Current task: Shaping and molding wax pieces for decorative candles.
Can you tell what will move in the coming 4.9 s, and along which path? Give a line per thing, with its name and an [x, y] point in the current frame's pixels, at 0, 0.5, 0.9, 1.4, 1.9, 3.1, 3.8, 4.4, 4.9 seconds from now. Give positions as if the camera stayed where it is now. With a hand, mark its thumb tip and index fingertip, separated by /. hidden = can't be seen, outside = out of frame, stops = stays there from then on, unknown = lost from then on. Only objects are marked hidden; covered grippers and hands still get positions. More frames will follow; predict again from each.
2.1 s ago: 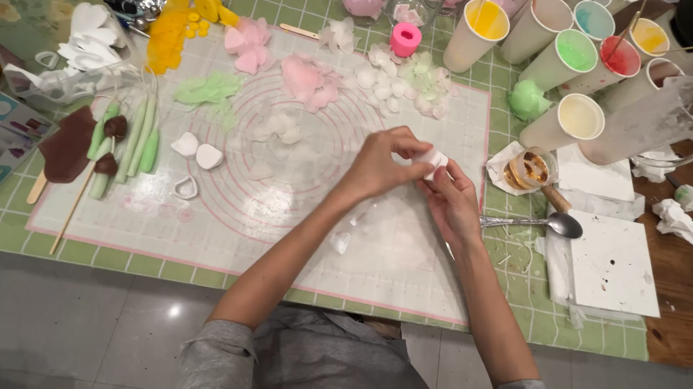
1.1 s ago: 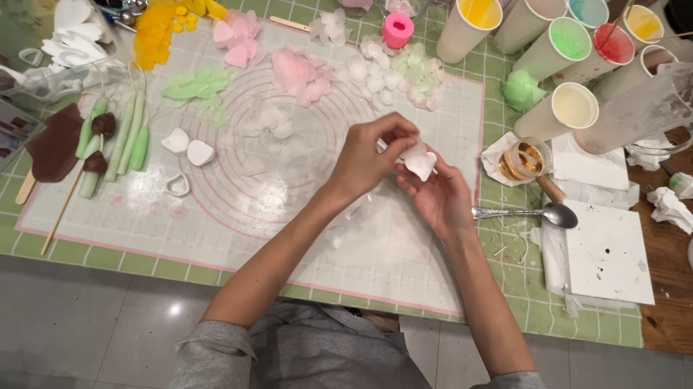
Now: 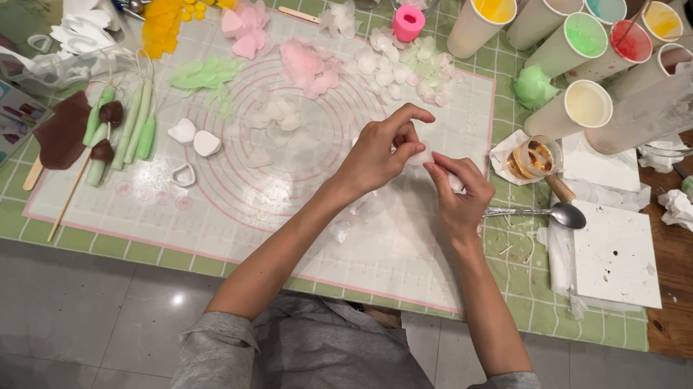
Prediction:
white concave petal mold half: [456, 183] [454, 181] [483, 167] [514, 185] [420, 223] hidden hidden [419, 215] [416, 218]
white petal outline cutter: hidden hidden [391, 142] [378, 149] [381, 212] [383, 199] [385, 202] [381, 207] [381, 213]
translucent white wax petal: [420, 158] [412, 153] [295, 108] hidden hidden hidden hidden hidden hidden
left hand: [421, 147]/[428, 121] [417, 142]/[419, 125] [285, 111]/[285, 98] [372, 157]/[371, 141] [372, 221]/[385, 201] [374, 210]/[376, 197] [376, 213]/[383, 194] [383, 222]/[382, 197] [375, 222]/[388, 203]
right hand: [427, 165]/[435, 153] [426, 165]/[436, 147] [477, 141]/[475, 128] [509, 156]/[494, 155] [389, 230]/[393, 199] [385, 215]/[386, 200] [386, 215]/[388, 202] [391, 228]/[389, 193] [388, 231]/[386, 199]

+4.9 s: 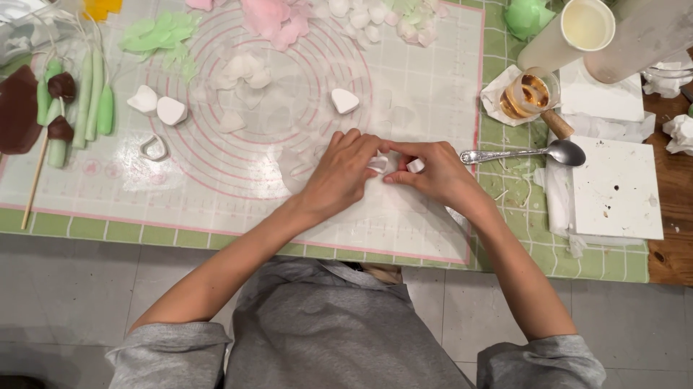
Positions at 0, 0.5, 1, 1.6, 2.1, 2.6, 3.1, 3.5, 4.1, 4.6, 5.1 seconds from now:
white concave petal mold half: [416, 165] [407, 169] [416, 175] [410, 177] [418, 173] [434, 177] [415, 184] [426, 166] [422, 157] [403, 149] [394, 163]
white petal outline cutter: [378, 163] [378, 162] [382, 161] [379, 161] [378, 148] [380, 164] [369, 170] [364, 155] [344, 135] [327, 117] [327, 117]
translucent white wax petal: hidden hidden hidden hidden [380, 148] [382, 163] [372, 167] [381, 161] [386, 142] [400, 146] [394, 161]
left hand: [373, 173]/[384, 152] [361, 165]/[387, 143] [376, 163]/[383, 149] [382, 161]/[377, 154] [379, 146]/[379, 129] [386, 162]/[385, 149] [378, 170]/[381, 157] [374, 148]/[377, 145] [379, 134]/[371, 131] [397, 151]/[385, 146] [393, 157]/[382, 147]
right hand: [386, 182]/[382, 148] [387, 172]/[388, 163] [390, 172]/[390, 159] [382, 173]/[385, 156] [386, 175]/[394, 138] [398, 168]/[394, 153] [378, 179]/[373, 165] [394, 162]/[391, 161] [400, 141]/[392, 142] [417, 132]/[391, 128] [408, 151]/[384, 139]

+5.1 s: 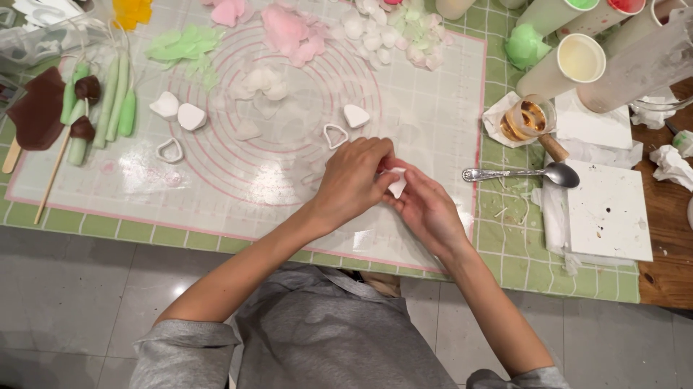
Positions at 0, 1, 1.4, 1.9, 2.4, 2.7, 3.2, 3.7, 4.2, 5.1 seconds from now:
white concave petal mold half: [396, 183] [404, 166] [412, 171] [417, 173] [410, 176] [406, 175] [404, 168] [408, 175] [407, 177] [482, 186]
white petal mold top half: [355, 116] [409, 158] [413, 164] [417, 168] [411, 171] [405, 170] [356, 131] [278, 111] stops
translucent white wax petal: [396, 180] hidden hidden hidden hidden hidden [404, 168] [406, 173] [357, 120] hidden
left hand: [396, 176]/[386, 166] [402, 179]/[419, 126] [404, 188]/[429, 141] [410, 163]/[420, 150] [404, 159]/[409, 147] [405, 191]/[411, 154] [360, 148]/[354, 118] [404, 170]/[409, 151] [352, 117]/[354, 109] [325, 148]/[337, 127]
right hand: [410, 171]/[386, 159] [434, 154]/[406, 151] [420, 161]/[401, 151] [413, 169]/[408, 156] [412, 166]/[401, 150] [420, 166]/[397, 156] [423, 163]/[400, 152] [414, 173]/[404, 170] [427, 170]/[398, 169] [502, 174]/[476, 168]

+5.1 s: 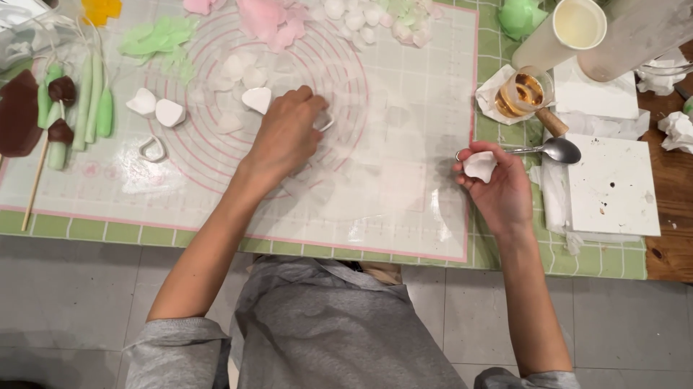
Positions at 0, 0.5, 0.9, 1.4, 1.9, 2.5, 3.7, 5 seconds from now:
white concave petal mold half: [480, 165] [443, 157] [438, 157] hidden hidden [453, 159] [442, 154] [437, 153]
white petal outline cutter: [324, 120] [403, 150] [403, 149] [407, 149] [404, 146] [406, 146] [415, 152] [417, 145]
left hand: [314, 136]/[324, 113] [401, 167]/[404, 139] [402, 161]/[406, 138] [400, 154]/[399, 145] [401, 157]/[399, 141] [409, 168]/[409, 137] [395, 159]/[427, 140] [393, 155]/[426, 140]
right hand: [501, 152]/[473, 147] [413, 163]/[416, 136] [410, 164]/[415, 145] [407, 162]/[411, 150] [405, 158]/[410, 145] [421, 176]/[427, 138] [410, 165]/[419, 154] [413, 156]/[415, 153]

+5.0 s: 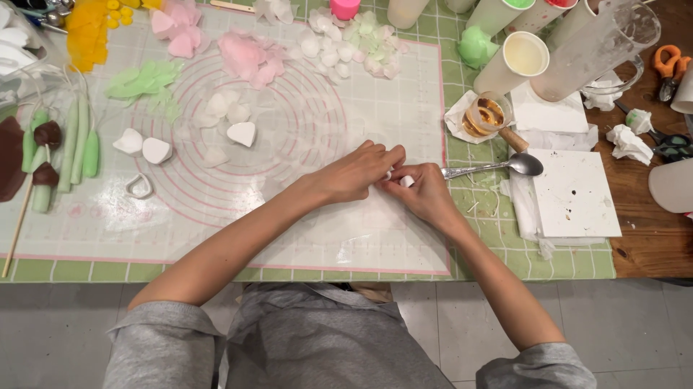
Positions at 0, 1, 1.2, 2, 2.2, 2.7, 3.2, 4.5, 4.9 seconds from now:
white concave petal mold half: [406, 180] [417, 175] [414, 177] [421, 166] [419, 173] [435, 178] [416, 184] [411, 174] [412, 176]
white petal outline cutter: [387, 175] [386, 171] [384, 160] [383, 163] [382, 167] [379, 157] [380, 167] [367, 163] [318, 130]
left hand: [365, 185]/[394, 170] [382, 169]/[389, 156] [381, 161]/[390, 145] [384, 159]/[381, 159] [381, 162]/[379, 163] [374, 158]/[379, 149] [382, 169]/[386, 168] [367, 157]/[360, 153] [318, 126]/[331, 121]
right hand: [384, 185]/[386, 182] [390, 185]/[391, 186] [387, 193]/[385, 177] [391, 162]/[388, 159] [392, 166]/[385, 163] [407, 175]/[407, 157] [387, 179]/[390, 155] [382, 167]/[378, 161] [396, 159]/[391, 165]

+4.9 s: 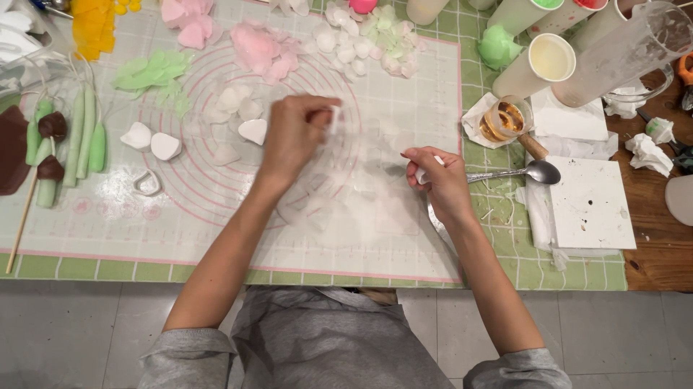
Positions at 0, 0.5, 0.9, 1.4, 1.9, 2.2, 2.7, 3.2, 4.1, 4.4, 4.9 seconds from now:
white concave petal mold half: [427, 171] [416, 167] [396, 160] [386, 161] [391, 157] [397, 153] [399, 152] [382, 149] [389, 158] [382, 160] [380, 163]
white petal mold top half: [253, 131] [253, 131] [253, 131] [253, 131] [253, 131] [253, 131] [253, 131] [265, 116] [388, 153] [375, 158] [370, 162]
white petal outline cutter: [332, 119] [289, 116] [289, 116] [289, 116] [326, 119] [348, 121] [330, 124] [316, 126] stops
translucent white wax petal: [396, 158] [382, 158] [395, 159] [386, 160] [391, 155] [397, 152] [399, 151] [382, 148] hidden hidden hidden
left hand: [332, 114]/[346, 110] [371, 137]/[370, 135] [392, 165]/[382, 163] [387, 159]/[365, 147] [288, 122]/[301, 107] [349, 113]/[350, 104] [345, 115]/[342, 110] [270, 127]/[259, 106] [384, 157]/[382, 128] [378, 155]/[380, 141] [370, 148]/[376, 145]
right hand: [411, 153]/[405, 158] [396, 154]/[388, 160] [409, 145]/[381, 142] [401, 148]/[375, 137] [410, 147]/[385, 134] [424, 142]/[390, 134] [421, 143]/[393, 135] [406, 141]/[376, 136] [397, 152]/[384, 136] [384, 157]/[378, 145] [380, 159]/[376, 146]

